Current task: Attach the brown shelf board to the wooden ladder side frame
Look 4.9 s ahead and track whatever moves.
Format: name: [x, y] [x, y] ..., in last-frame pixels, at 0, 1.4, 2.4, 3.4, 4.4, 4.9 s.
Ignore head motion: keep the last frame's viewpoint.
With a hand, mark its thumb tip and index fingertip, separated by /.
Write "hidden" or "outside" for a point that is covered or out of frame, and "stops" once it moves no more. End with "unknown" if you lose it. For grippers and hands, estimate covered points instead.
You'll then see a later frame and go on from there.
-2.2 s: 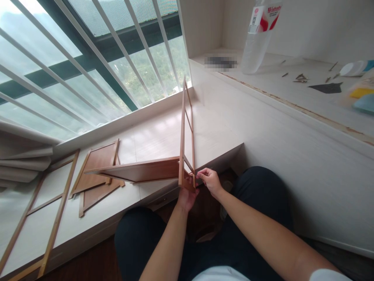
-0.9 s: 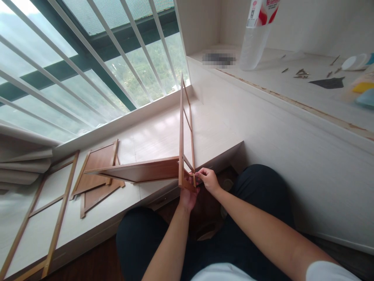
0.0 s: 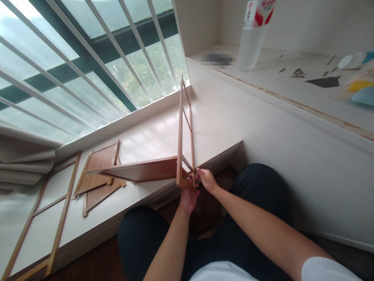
small metal hex key: hidden [207, 192] [209, 173] [207, 172] [204, 174] [203, 174]
left hand: [191, 178]/[193, 175] [207, 195]/[206, 196] [192, 184]/[200, 178] [194, 176]/[198, 169] stops
right hand: [197, 168]/[197, 179] [207, 189]/[204, 187] [212, 171]/[211, 170] [211, 171]/[209, 169] [207, 173]/[205, 172] [206, 173]/[204, 172]

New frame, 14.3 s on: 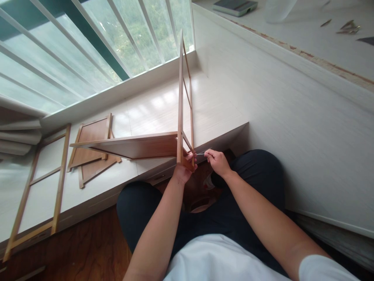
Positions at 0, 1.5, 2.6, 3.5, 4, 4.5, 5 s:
right hand: [205, 154]/[205, 159] [205, 155]/[201, 155] [204, 154]/[202, 158] [204, 153]/[206, 159] [204, 153]/[207, 159] [206, 154]/[210, 158] [205, 153]/[207, 152]

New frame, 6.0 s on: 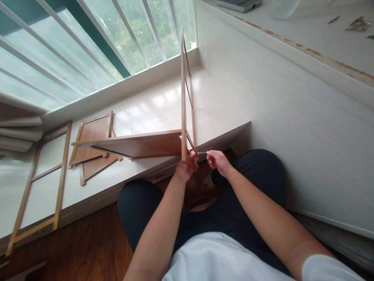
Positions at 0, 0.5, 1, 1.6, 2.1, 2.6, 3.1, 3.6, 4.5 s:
small metal hex key: [203, 152] [203, 153] [202, 153] [208, 146] [202, 153] [201, 153] [202, 154] [202, 153] [203, 151]
right hand: [207, 152]/[208, 158] [208, 155]/[206, 151] [207, 151]/[205, 155] [207, 149]/[206, 150] [209, 151]/[206, 156] [207, 152]/[205, 157] [207, 152]/[206, 156] [207, 151]/[203, 152] [207, 150]/[209, 158]

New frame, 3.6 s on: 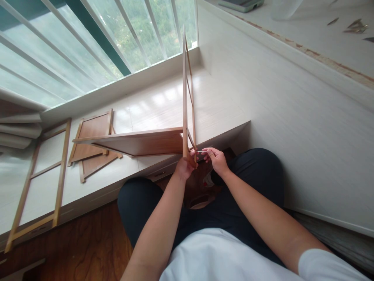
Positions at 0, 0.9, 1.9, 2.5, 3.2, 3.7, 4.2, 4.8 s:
right hand: [207, 149]/[203, 151] [207, 148]/[209, 157] stops

